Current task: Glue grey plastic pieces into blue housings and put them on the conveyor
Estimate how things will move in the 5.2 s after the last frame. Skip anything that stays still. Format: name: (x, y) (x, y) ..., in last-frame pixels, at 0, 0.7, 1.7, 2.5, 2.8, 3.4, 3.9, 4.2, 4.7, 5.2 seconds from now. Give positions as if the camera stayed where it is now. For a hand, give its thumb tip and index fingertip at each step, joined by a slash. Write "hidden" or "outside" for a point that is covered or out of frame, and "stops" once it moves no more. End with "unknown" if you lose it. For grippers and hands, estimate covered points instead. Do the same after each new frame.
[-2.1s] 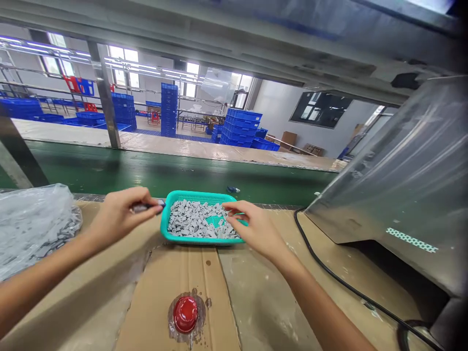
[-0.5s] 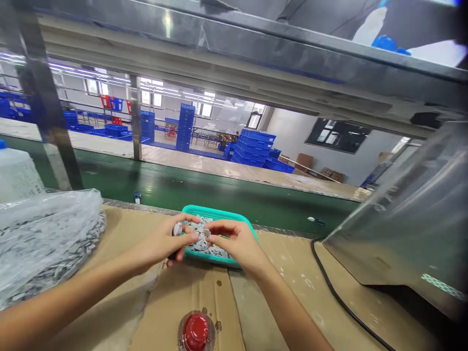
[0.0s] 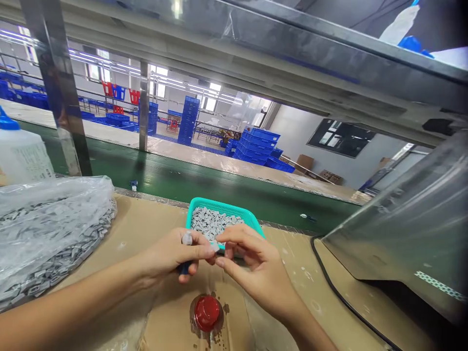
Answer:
blue housing with grey tip: (186, 252) (193, 253) (199, 253) (205, 266) (204, 264) (202, 240) (182, 209) (187, 217) (178, 187) (157, 186)
blue housing with grey tip: (307, 216) (307, 216) (307, 216) (307, 216) (307, 216) (307, 216) (307, 216) (307, 216) (307, 216) (256, 228)
small grey plastic piece: (214, 246) (218, 304) (216, 301) (218, 263) (211, 264) (213, 242) hidden hidden hidden hidden
left hand: (219, 253)/(212, 258) (198, 265)/(208, 242) (205, 263)/(201, 246) (207, 276)/(208, 250) (209, 276)/(205, 253) (216, 249)/(208, 229) (186, 208)/(192, 202) (192, 214)/(198, 219) (179, 193)/(181, 191) (232, 197)/(233, 199)
right hand: (220, 256)/(215, 249) (226, 308)/(218, 308) (226, 303)/(218, 309) (223, 270)/(220, 265) (218, 271)/(213, 268) (218, 254)/(212, 248) (235, 230)/(227, 224) (228, 237)/(220, 233) (234, 232)/(223, 229) (233, 231)/(225, 227)

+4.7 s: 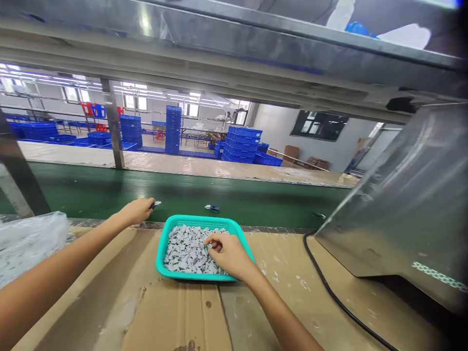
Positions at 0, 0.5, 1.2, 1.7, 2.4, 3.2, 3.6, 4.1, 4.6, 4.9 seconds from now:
blue housing with grey tip: (154, 204) (130, 208) stops
blue housing with grey tip: (212, 208) (190, 231) (131, 296) (135, 312) (161, 308) (147, 322) (148, 343) (141, 335) (140, 223) (145, 200)
small grey plastic piece: hidden (208, 246) (155, 300) (172, 342) outside outside (154, 342) (153, 336) hidden hidden
left hand: (151, 212)/(155, 209) (211, 207)/(212, 209) (156, 294)/(156, 295) (145, 331)/(162, 289) (158, 316)/(172, 304) (154, 339)/(168, 328) outside outside (139, 225)/(150, 222) (148, 201)/(148, 206)
right hand: (212, 250)/(201, 248) (211, 249)/(202, 246) (170, 306)/(137, 322) outside outside outside (172, 347)/(152, 350) outside (182, 246)/(180, 223) (209, 258)/(198, 250)

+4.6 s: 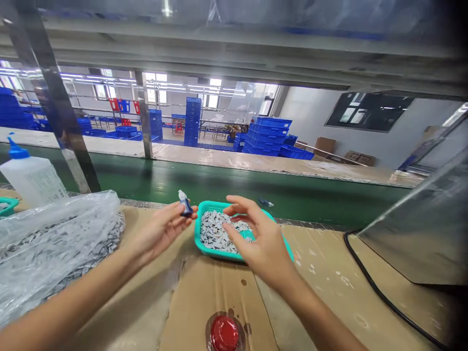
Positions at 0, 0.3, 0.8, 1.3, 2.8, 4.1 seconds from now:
blue housing with grey tip: (185, 204) (184, 186) (104, 183) stops
blue housing with grey tip: (266, 203) (266, 203) (266, 203) (235, 182) (201, 244) (212, 273)
small grey plastic piece: hidden hidden (237, 234) (244, 230) (227, 332) (232, 278)
left hand: (186, 205)/(193, 203) (182, 188)/(181, 192) (224, 194)/(232, 189) (240, 188)/(238, 188) (213, 250)/(216, 250) (225, 296)/(215, 272)
right hand: (228, 226)/(225, 205) (245, 243)/(233, 235) (240, 239)/(235, 232) (243, 226)/(244, 228) (241, 343)/(229, 345) (241, 288)/(235, 282)

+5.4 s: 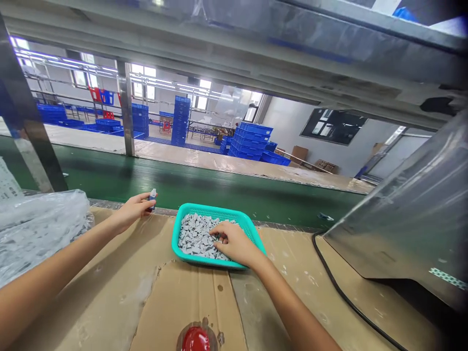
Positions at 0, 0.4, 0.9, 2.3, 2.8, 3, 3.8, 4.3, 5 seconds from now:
blue housing with grey tip: (151, 199) (164, 195) (161, 194) (162, 194) (164, 195) (164, 196) (159, 194) (140, 184) (140, 184)
left hand: (157, 199)/(158, 195) (160, 198)/(162, 192) (156, 198)/(160, 192) (158, 198)/(162, 194) (159, 199)/(164, 189) (159, 199)/(163, 187) (154, 198)/(156, 186) (220, 209)/(222, 209) (222, 215)/(218, 217)
right hand: (217, 243)/(208, 236) (226, 242)/(212, 238) (225, 243)/(211, 242) (226, 240)/(213, 243) (226, 241)/(212, 243) (225, 240)/(211, 242) (226, 239)/(216, 241) (225, 215)/(222, 215) (228, 221)/(220, 223)

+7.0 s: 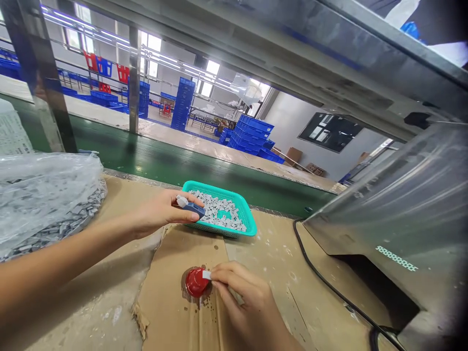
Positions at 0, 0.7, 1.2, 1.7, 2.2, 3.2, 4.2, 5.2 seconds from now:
blue housing with grey tip: (191, 206) (196, 219) (198, 225) (200, 226) (198, 207) (168, 173) (108, 156) (108, 156)
blue housing with grey tip: (309, 209) (309, 209) (309, 209) (309, 209) (309, 209) (309, 209) (309, 209) (301, 153)
small grey plastic piece: (207, 275) (209, 269) (208, 267) (210, 228) (205, 215) hidden hidden hidden
left hand: (200, 216)/(202, 207) (202, 230)/(200, 219) (203, 239)/(201, 229) (206, 241)/(200, 229) (209, 219)/(206, 214) (170, 176)/(170, 161) unknown
right hand: (218, 280)/(206, 283) (223, 272)/(210, 277) (223, 262)/(213, 268) (217, 233)/(210, 231) (211, 232)/(199, 222) (221, 215)/(211, 211) (222, 215)/(213, 210) (216, 214)/(211, 213)

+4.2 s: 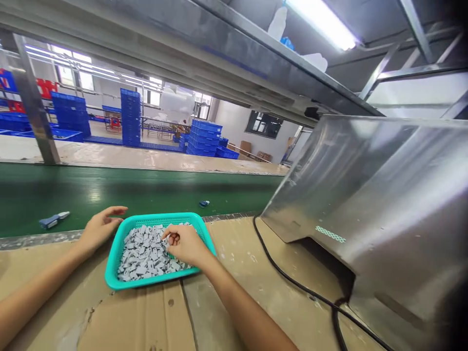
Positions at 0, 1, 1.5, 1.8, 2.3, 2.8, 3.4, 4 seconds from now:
blue housing with grey tip: (205, 203) (180, 190) (108, 254) (86, 255) (88, 274) (94, 266) (108, 273) (118, 277)
small grey plastic piece: hidden hidden hidden hidden (134, 276) outside outside outside
right hand: (174, 249)/(162, 246) (165, 251)/(158, 253) (143, 255)/(128, 258) (130, 259)/(120, 251) (144, 274)/(131, 283) outside outside outside

